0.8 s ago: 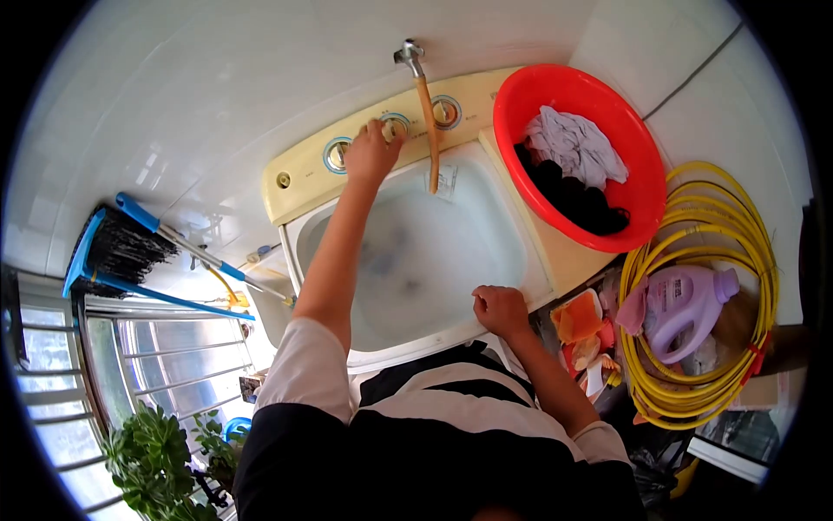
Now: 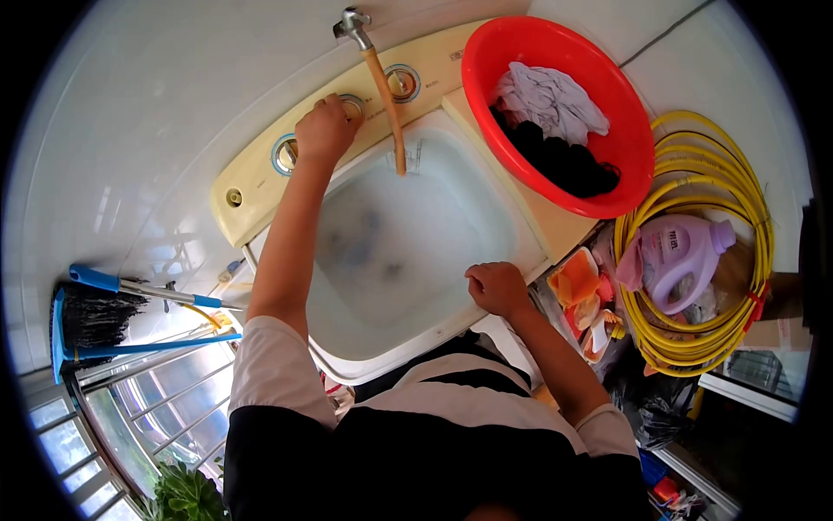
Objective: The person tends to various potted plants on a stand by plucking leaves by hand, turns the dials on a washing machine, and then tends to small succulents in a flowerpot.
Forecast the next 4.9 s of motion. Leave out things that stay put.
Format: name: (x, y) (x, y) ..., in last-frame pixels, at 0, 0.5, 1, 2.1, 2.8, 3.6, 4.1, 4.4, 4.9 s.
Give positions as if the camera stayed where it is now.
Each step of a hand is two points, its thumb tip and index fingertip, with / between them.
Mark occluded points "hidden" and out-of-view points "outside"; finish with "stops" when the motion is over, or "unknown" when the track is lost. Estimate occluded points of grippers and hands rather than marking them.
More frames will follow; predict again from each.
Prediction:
left hand: (357, 118)/(334, 110) (351, 113)/(337, 106) (347, 111)/(341, 102) (436, 270)/(430, 235) (415, 416)/(401, 401) (420, 506)/(411, 505) outside outside outside
right hand: (474, 279)/(473, 278) (475, 281)/(475, 281) (476, 282)/(477, 282) (472, 282)/(468, 277) (467, 275)/(466, 273) (418, 296)/(398, 287) outside outside outside

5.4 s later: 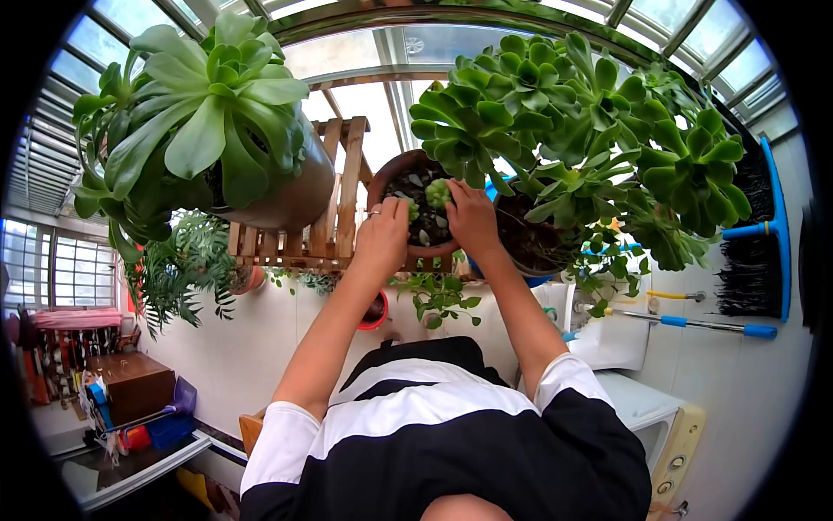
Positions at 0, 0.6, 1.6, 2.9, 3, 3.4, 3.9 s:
left hand: (403, 236)/(403, 203) (404, 225)/(398, 201) (407, 229)/(396, 200) (435, 279)/(420, 278) (421, 297)/(405, 298) (266, 368)/(259, 370) (208, 390)/(204, 393)
right hand: (451, 204)/(450, 180) (445, 205)/(447, 183) (427, 204)/(417, 194) (446, 212)/(452, 211) (443, 219)/(448, 218) (320, 343)/(323, 340) (208, 270)/(207, 240)

